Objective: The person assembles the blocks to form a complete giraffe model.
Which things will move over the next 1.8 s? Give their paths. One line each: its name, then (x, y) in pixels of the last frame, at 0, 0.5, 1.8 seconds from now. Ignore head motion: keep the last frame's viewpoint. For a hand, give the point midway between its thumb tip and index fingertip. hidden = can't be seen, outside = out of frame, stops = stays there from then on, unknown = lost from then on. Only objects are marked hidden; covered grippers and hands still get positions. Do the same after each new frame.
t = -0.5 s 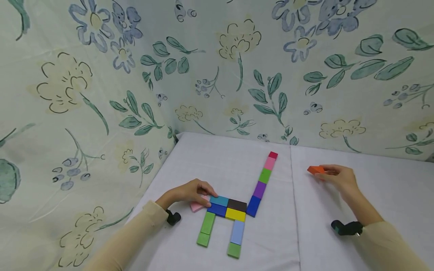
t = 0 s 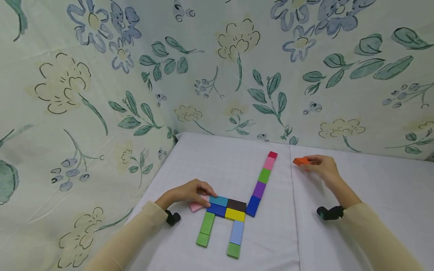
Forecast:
orange block: (301, 161) (291, 159) hidden
right hand: (309, 162) (299, 160) unknown

